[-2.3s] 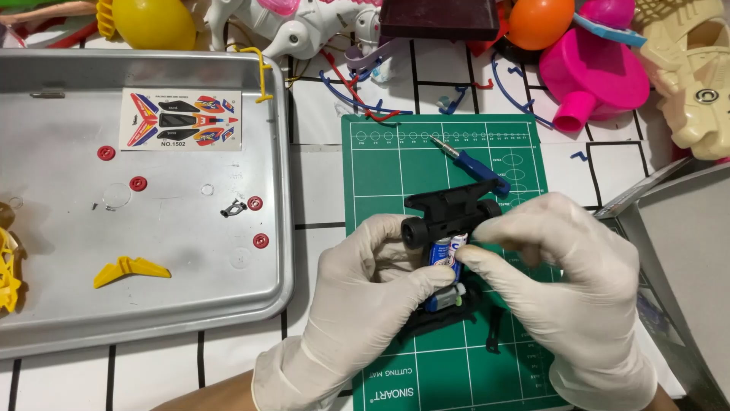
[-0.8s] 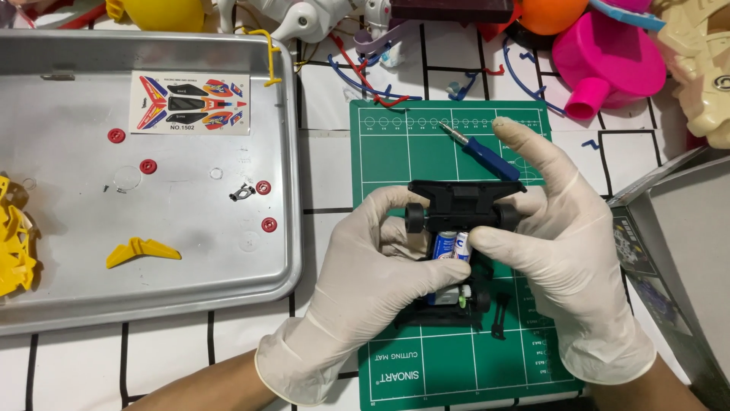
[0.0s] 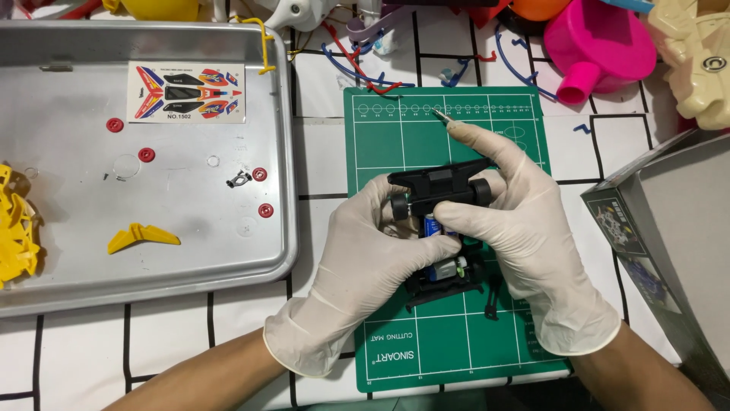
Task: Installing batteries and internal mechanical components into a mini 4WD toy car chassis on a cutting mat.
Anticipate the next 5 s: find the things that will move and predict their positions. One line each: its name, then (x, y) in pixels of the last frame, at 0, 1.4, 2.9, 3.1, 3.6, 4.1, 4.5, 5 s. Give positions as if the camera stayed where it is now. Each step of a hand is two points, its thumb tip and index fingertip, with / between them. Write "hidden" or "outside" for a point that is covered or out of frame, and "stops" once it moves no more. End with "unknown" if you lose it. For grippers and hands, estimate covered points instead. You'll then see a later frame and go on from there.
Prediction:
black toy car chassis: (441, 232) (443, 238) (443, 242) (441, 239) (446, 238) (448, 234) (409, 183) (405, 182)
blue and white AA battery: (432, 234) (435, 238) (434, 245) (433, 240) (435, 236) (438, 229) (396, 177) (394, 179)
blue and white AA battery: (451, 234) (451, 235) (450, 243) (450, 240) (453, 239) (456, 233) (415, 174) (413, 175)
small silver motor with blue cap: (443, 271) (434, 280) (437, 286) (436, 284) (437, 282) (436, 278) (415, 228) (412, 230)
left hand: (459, 246)/(428, 203) (455, 255)/(438, 199) (454, 253)/(437, 202) (453, 255)/(439, 193) (460, 257)/(436, 194) (455, 247)/(429, 175) (417, 190)/(372, 127) (414, 190)/(373, 128)
right hand: (439, 213)/(456, 126) (451, 217)/(462, 139) (444, 229)/(435, 158) (447, 224)/(442, 160) (444, 215)/(443, 158) (450, 202)/(449, 146) (452, 235)/(437, 163) (466, 251)/(454, 151)

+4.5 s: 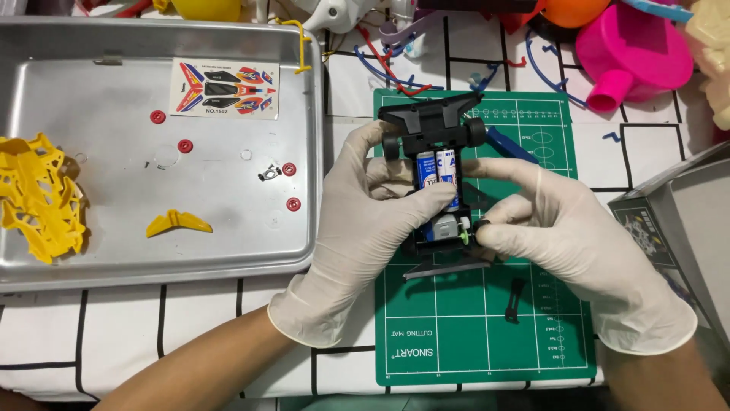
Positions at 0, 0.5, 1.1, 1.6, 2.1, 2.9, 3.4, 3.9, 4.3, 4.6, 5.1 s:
black toy car chassis: (438, 183) (436, 182) (446, 185) (455, 187) (455, 184) (463, 157) (477, 154) (454, 148) (455, 151) (459, 156) (478, 170)
blue and white AA battery: (427, 176) (425, 178) (433, 184) (440, 191) (443, 188) (457, 156) (477, 151) (453, 144) (453, 144) (455, 150) (479, 170)
blue and white AA battery: (446, 174) (446, 174) (455, 181) (464, 188) (465, 184) (464, 142) (477, 128) (458, 131) (460, 131) (461, 135) (481, 156)
small silver motor with blue cap: (443, 227) (441, 228) (446, 235) (450, 239) (453, 236) (467, 197) hidden hidden hidden hidden hidden
left hand: (449, 189)/(405, 127) (446, 189)/(406, 128) (455, 200)/(415, 142) (464, 208)/(434, 164) (466, 205)/(441, 164) (466, 168)/(453, 131) (494, 165)/(475, 129) (463, 152)/(444, 138) (462, 162)/(445, 141) (462, 156)/(446, 136) (486, 176)/(481, 147)
right hand: (479, 236)/(465, 165) (493, 253)/(483, 154) (494, 249)/(476, 171) (487, 244)/(474, 180) (488, 225)/(483, 194) (484, 177)/(483, 153) (488, 199)/(488, 173) (453, 202)/(449, 163) (449, 203)/(444, 174) (465, 217)/(469, 184) (479, 187)/(494, 129)

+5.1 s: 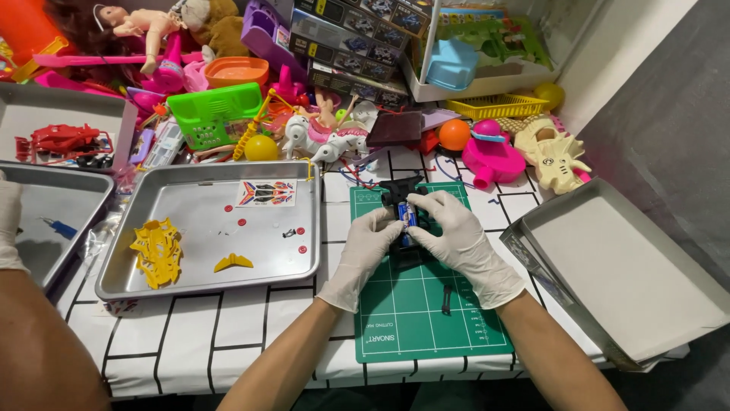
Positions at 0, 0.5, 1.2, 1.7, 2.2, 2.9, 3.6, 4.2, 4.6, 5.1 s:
black toy car chassis: (406, 219) (407, 224) (415, 226) (416, 212) (418, 246) (417, 224) (428, 235) (432, 215) stops
blue and white AA battery: (404, 217) (405, 219) (408, 221) (287, 228) (262, 271) stops
blue and white AA battery: (412, 216) (414, 224) hidden hidden (303, 257) stops
small silver motor with blue cap: hidden (410, 243) (420, 243) hidden hidden (416, 248) (427, 260) (432, 239) stops
left hand: (410, 222)/(408, 209) (410, 226)/(408, 215) (413, 242)/(413, 218) (391, 234)/(393, 206) (397, 224)/(393, 200) (410, 230)/(404, 204) (410, 240)/(409, 212) (427, 248)/(420, 221) (425, 246)/(421, 224) (417, 239)/(416, 224)
right hand: (409, 229)/(406, 195) (416, 211)/(420, 196) (407, 236)/(413, 227) (286, 241)/(293, 241) (292, 215)/(274, 200) (425, 234)/(422, 213) (448, 248)/(442, 229) (449, 226)/(446, 208) stops

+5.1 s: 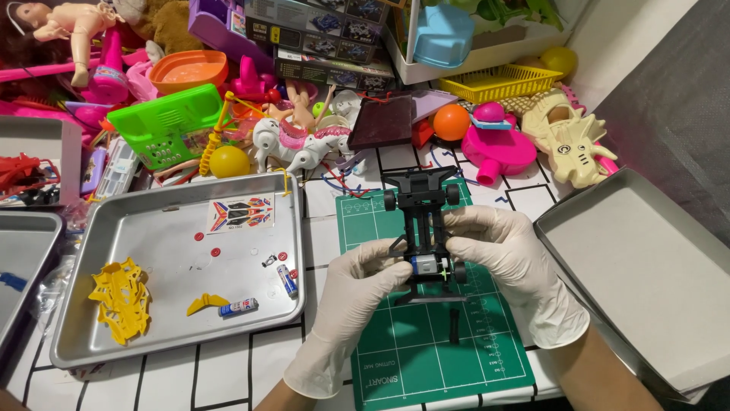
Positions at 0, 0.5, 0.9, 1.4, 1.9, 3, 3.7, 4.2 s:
black toy car chassis: (424, 234) (430, 229) (415, 239) (403, 236) (405, 247) (407, 252) stops
small silver motor with blue cap: (424, 265) (432, 256) (421, 267) (405, 268) (406, 274) stops
left hand: (409, 268)/(408, 245) (413, 275)/(398, 233) (398, 255)/(410, 237) (401, 253)/(400, 235) (397, 261)/(398, 251) (405, 259)/(399, 258) stops
right hand: (449, 246)/(442, 217) (451, 235)/(448, 202) (436, 244)/(430, 214) (412, 269)/(403, 254) (410, 273)/(413, 264) (413, 287)/(409, 267) (412, 282)/(416, 271) (414, 283)/(414, 273)

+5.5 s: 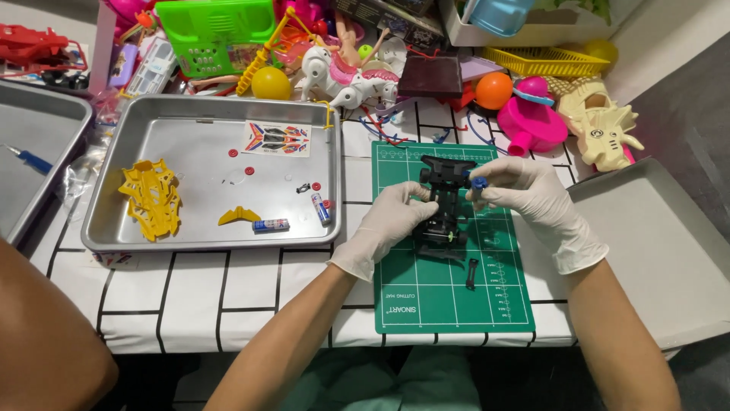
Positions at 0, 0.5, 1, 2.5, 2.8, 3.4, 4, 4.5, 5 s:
black toy car chassis: (444, 209) (458, 198) (464, 203) (463, 206) (463, 208) (464, 209) (464, 207) (468, 215) (469, 217)
small silver motor with blue cap: (478, 188) (513, 171) (509, 175) hidden (486, 221) (485, 221) (491, 226) (493, 230) (488, 237)
left hand: (440, 209)/(433, 204) (453, 202)/(447, 193) (452, 204)/(449, 199) (454, 209)/(452, 209) (453, 211)/(454, 208) (453, 211)/(455, 208) (455, 212)/(455, 211) (458, 219)/(459, 216) (456, 219)/(457, 217)
right hand: (474, 197)/(469, 173) (512, 178)/(507, 156) (513, 183)/(506, 157) (463, 219)/(467, 201) (457, 225)/(456, 212) (459, 225)/(459, 211) (464, 216)/(464, 214) (469, 216)/(467, 213) (465, 221)/(466, 225)

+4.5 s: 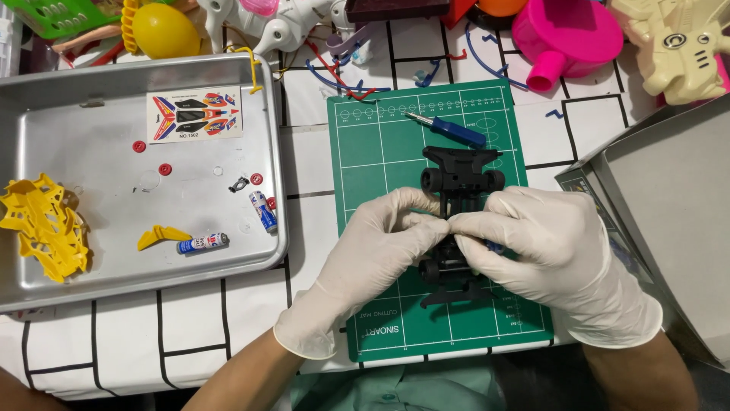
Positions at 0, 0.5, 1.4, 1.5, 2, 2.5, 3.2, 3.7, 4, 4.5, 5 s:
black toy car chassis: (460, 220) (460, 221) (460, 225) (458, 224) (456, 222) (454, 219) (451, 210) (449, 206) (443, 195) (427, 184) (413, 207)
small silver motor with blue cap: (495, 247) (488, 255) (498, 267) (499, 269) (486, 256) (487, 262) (500, 270) (593, 215) (540, 251) hidden hidden
left hand: (445, 226)/(448, 216) (442, 225)/(446, 215) (445, 229)/(447, 224) (444, 227)/(446, 221) (440, 226)/(446, 218) (439, 220)/(441, 213) (433, 212)/(434, 205) (427, 211)/(429, 203) (432, 208)/(436, 178) (414, 191)/(414, 171) (395, 195)/(389, 181)
right hand: (460, 223)/(457, 220) (455, 230)/(456, 237) (458, 227)/(466, 243) (463, 233)/(462, 236) (450, 226)/(447, 226) (453, 229)/(453, 241) (464, 247)/(448, 237) (536, 200)/(518, 187) (492, 244)/(471, 222) (577, 143)/(526, 107) (470, 178)/(480, 89)

